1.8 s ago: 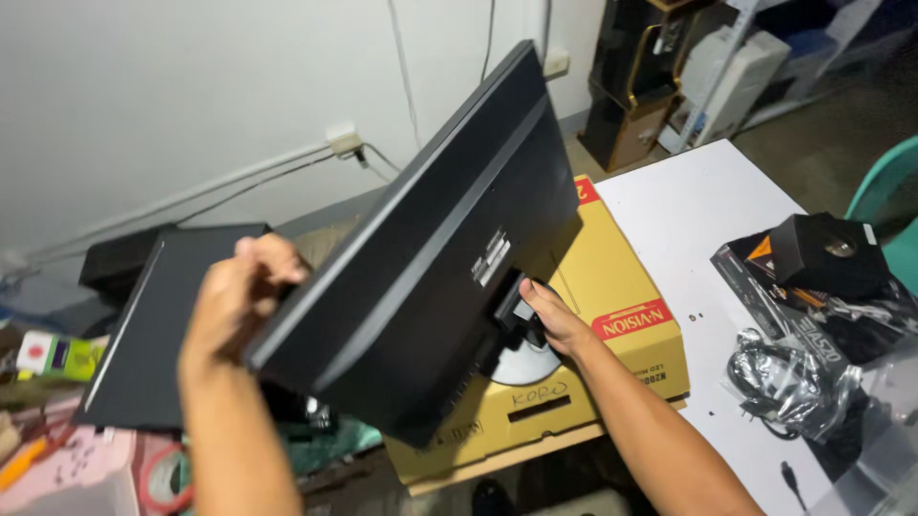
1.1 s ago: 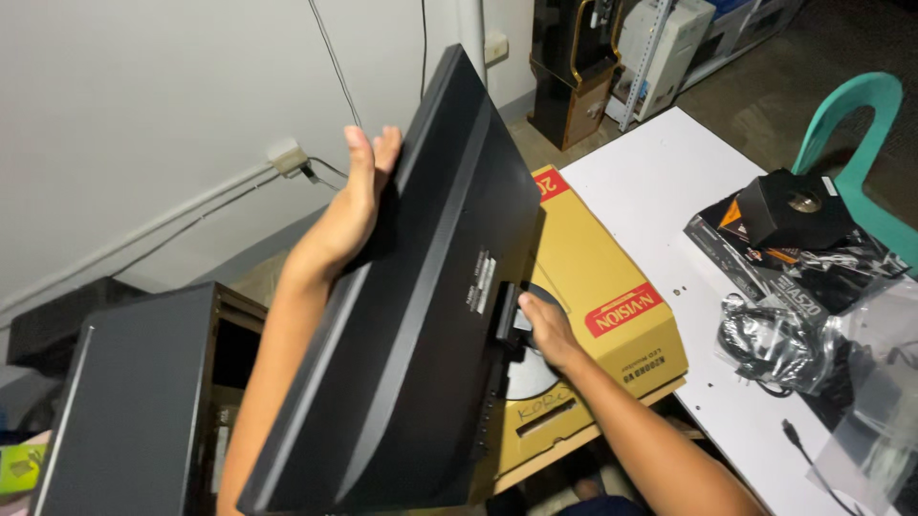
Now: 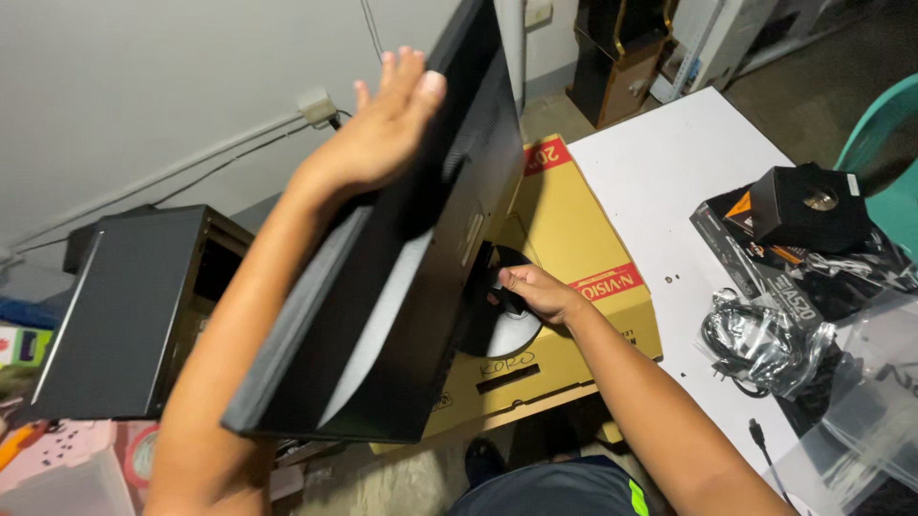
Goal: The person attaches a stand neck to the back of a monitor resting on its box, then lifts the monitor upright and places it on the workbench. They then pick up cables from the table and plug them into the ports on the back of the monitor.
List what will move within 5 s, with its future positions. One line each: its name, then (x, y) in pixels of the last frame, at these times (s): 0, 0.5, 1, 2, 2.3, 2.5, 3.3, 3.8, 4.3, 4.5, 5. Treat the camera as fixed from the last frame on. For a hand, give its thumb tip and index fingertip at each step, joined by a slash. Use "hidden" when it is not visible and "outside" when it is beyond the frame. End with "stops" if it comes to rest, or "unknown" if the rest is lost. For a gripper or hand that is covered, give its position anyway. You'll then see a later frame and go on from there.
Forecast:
black monitor with round stand: (409, 251) (430, 248) (460, 254) (478, 240) (494, 240) (502, 241) (528, 261) (486, 162) (432, 162) stops
left hand: (435, 85)/(414, 51) (481, 82)/(450, 38) (560, 98)/(515, 41) (388, 116)/(399, 111) (427, 191)/(449, 213) (442, 199)/(477, 233) (454, 202)/(523, 214) (433, 213)/(465, 188) (417, 234)/(444, 202) (415, 235)/(431, 203) (402, 237)/(418, 205)
right hand: (496, 273)/(489, 294) (493, 261)/(484, 280) (495, 262)/(484, 286) (512, 253)/(493, 244) (511, 262)/(498, 245) (525, 251)/(509, 241) (478, 163)/(483, 113) (459, 83)/(441, 51) (419, 98)/(385, 82) (415, 90)/(377, 74) (398, 91)/(363, 74)

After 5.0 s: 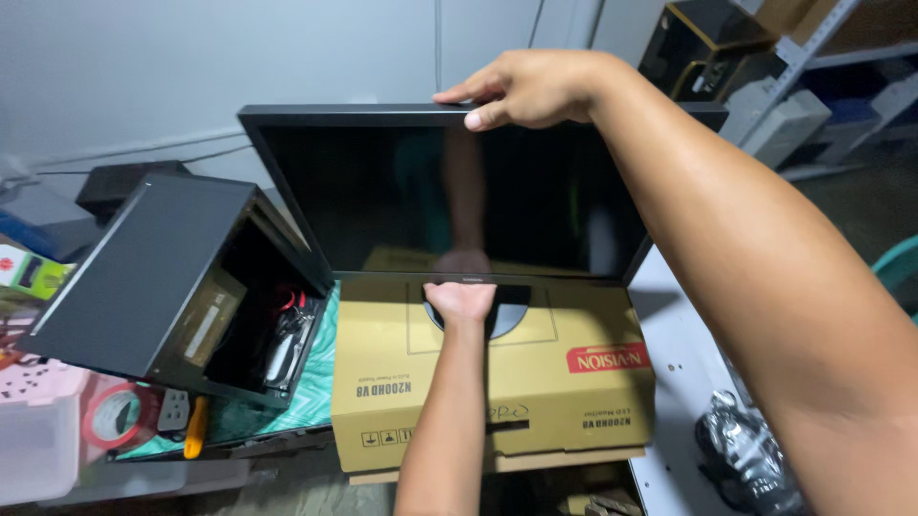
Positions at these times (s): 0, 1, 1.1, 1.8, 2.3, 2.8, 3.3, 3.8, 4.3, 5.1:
black monitor with round stand: (473, 193) (472, 178) (473, 179) (467, 180) (460, 179) (457, 186) (458, 188) (468, 196) (461, 185) (439, 166)
yellow cardboard monitor box: (491, 355) (491, 355) (491, 355) (491, 355) (491, 355) (491, 355) (489, 354) (489, 359) (503, 374) (581, 436)
left hand: (425, 258)/(449, 233) (423, 250)/(451, 221) (418, 258)/(452, 224) (425, 247)/(450, 219) (388, 281)/(442, 230) (404, 261)/(448, 228) (402, 265)/(446, 230) (400, 260)/(439, 254) (386, 269)/(440, 231) (371, 247)/(421, 207)
right hand: (471, 128)/(441, 104) (448, 82)/(469, 91) (458, 85)/(477, 94) (722, 80)/(721, 66) (711, 145)/(673, 133) (699, 119)/(639, 106) (607, 322)/(623, 328) (624, 348)/(612, 366) (650, 390)/(648, 400) (752, 513)/(750, 514)

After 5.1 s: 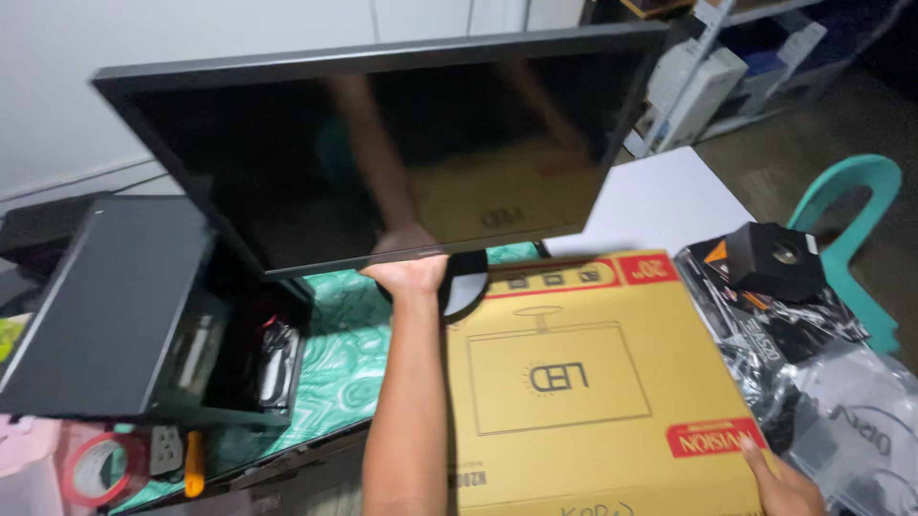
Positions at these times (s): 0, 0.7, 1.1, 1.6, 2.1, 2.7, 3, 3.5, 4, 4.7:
black monitor with round stand: (406, 155) (432, 151) (422, 119) (417, 167) (425, 180) (423, 178) (427, 177) (421, 174) (424, 188) (424, 188)
yellow cardboard monitor box: (581, 394) (594, 403) (594, 403) (594, 403) (594, 403) (594, 403) (592, 402) (565, 416) (481, 455) outside
left hand: (349, 246)/(395, 199) (361, 236)/(419, 190) (373, 185)/(410, 160) (387, 207)/(392, 198) (394, 226)/(407, 202) (412, 342)/(410, 343) (460, 471)/(428, 437) outside/(432, 497) outside outside
right hand: (738, 431)/(736, 434) (738, 285)/(751, 237) (697, 13)/(633, 3) (600, 65)/(566, 67) (586, 74)/(554, 77) (583, 71)/(548, 82) (580, 69)/(551, 91) (568, 56)/(564, 88) (492, 86)/(508, 44) (374, 230)/(349, 192)

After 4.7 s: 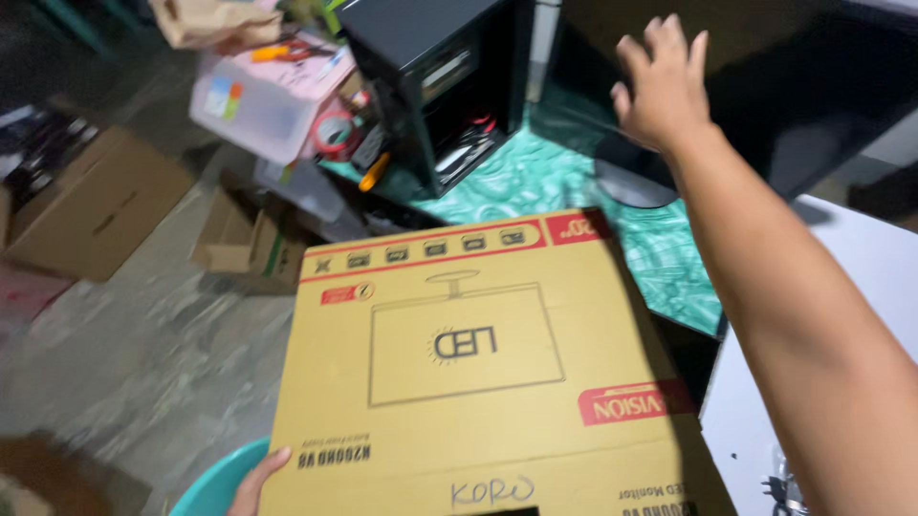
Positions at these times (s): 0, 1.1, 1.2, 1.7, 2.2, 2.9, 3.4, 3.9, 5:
black monitor with round stand: (703, 86) (703, 86) (703, 86) (703, 86) (703, 86) (703, 86) (703, 86) (703, 86) (678, 104)
yellow cardboard monitor box: (470, 365) (77, 444) (68, 424) (176, 347) (293, 297) (316, 260) (455, 221) stops
left hand: (286, 447)/(315, 435) outside outside (140, 412)/(146, 392) (271, 289)/(270, 293) (346, 300)/(322, 284) (359, 283)/(354, 271) (526, 233)/(534, 238) outside
right hand: (617, 94)/(626, 44) (325, 276)/(343, 249) (319, 283)/(336, 249) (377, 337)/(367, 309) (425, 307)/(413, 304) (404, 285)/(408, 278) (364, 296)/(362, 292) (624, 259)/(618, 264) (819, 203)/(792, 188)

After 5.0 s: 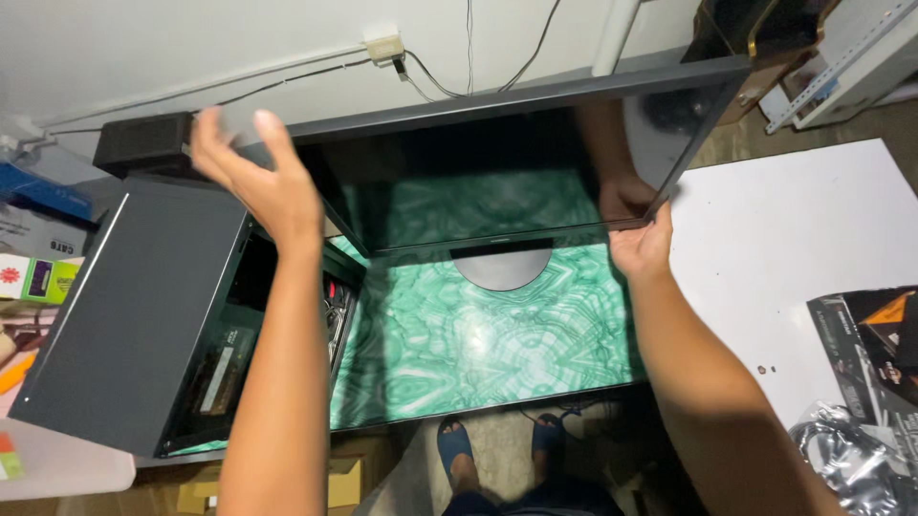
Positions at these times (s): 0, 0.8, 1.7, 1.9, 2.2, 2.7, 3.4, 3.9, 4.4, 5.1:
black monitor with round stand: (495, 165) (515, 171) (512, 167) (511, 163) (510, 163) (512, 166) (524, 185) (526, 214) (546, 247) (537, 302)
left hand: (263, 116)/(214, 106) (337, 109)/(287, 109) (317, 99)/(327, 120) (315, 98)/(326, 126) (317, 92)/(326, 120) (315, 85)/(325, 113) (341, 46)/(314, 64) (424, 46)/(345, 16) (596, 97)/(553, 39) (621, 221)/(579, 145)
right hand: (668, 185)/(636, 172) (694, 195)/(661, 182) (706, 175)/(674, 180) (706, 173)/(675, 176) (702, 171)/(662, 166) (687, 173)/(653, 174) (679, 245)/(656, 238) (656, 327)/(638, 316) (615, 376)/(593, 366) (527, 400)/(529, 374)

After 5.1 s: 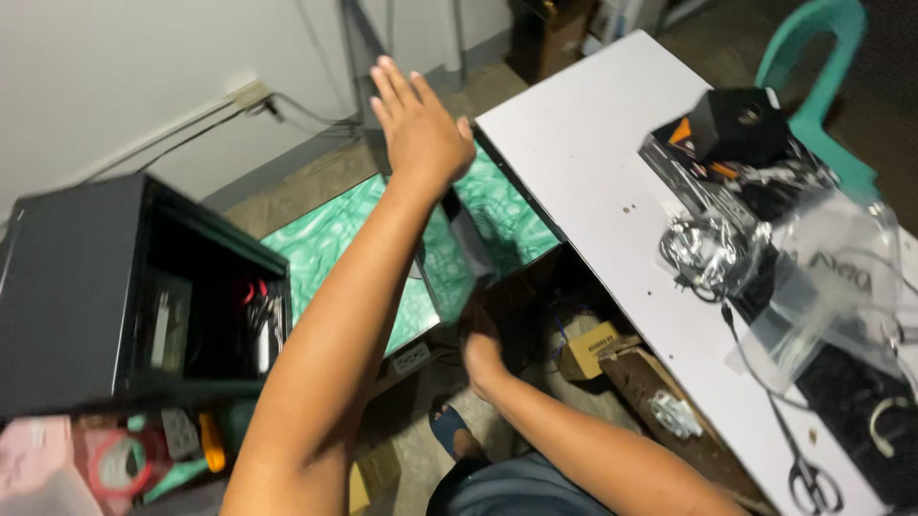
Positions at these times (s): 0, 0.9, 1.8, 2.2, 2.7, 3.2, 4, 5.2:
black monitor with round stand: (423, 201) (402, 185) stops
bundled black power cord: (703, 287) (703, 287) (675, 288) (669, 291) (522, 222) (510, 211) (504, 197) (486, 191)
coiled cable in clear plastic bag: (710, 254) (710, 254) (691, 238) (699, 203) (620, 202) stops
left hand: (464, 121)/(409, 73) (457, 205)/(450, 140) (670, 291)/(641, 274) (659, 280)/(647, 273) (526, 245)/(518, 235) (524, 234)/(507, 226) (505, 199)/(490, 200) (487, 190)/(488, 189)
right hand: (468, 315)/(463, 297) (450, 287)/(460, 264) (687, 242)/(702, 230) (700, 205)/(701, 207) (621, 202)/(650, 190) (509, 220)/(505, 207) (494, 211)/(492, 210) (491, 195)/(492, 212)

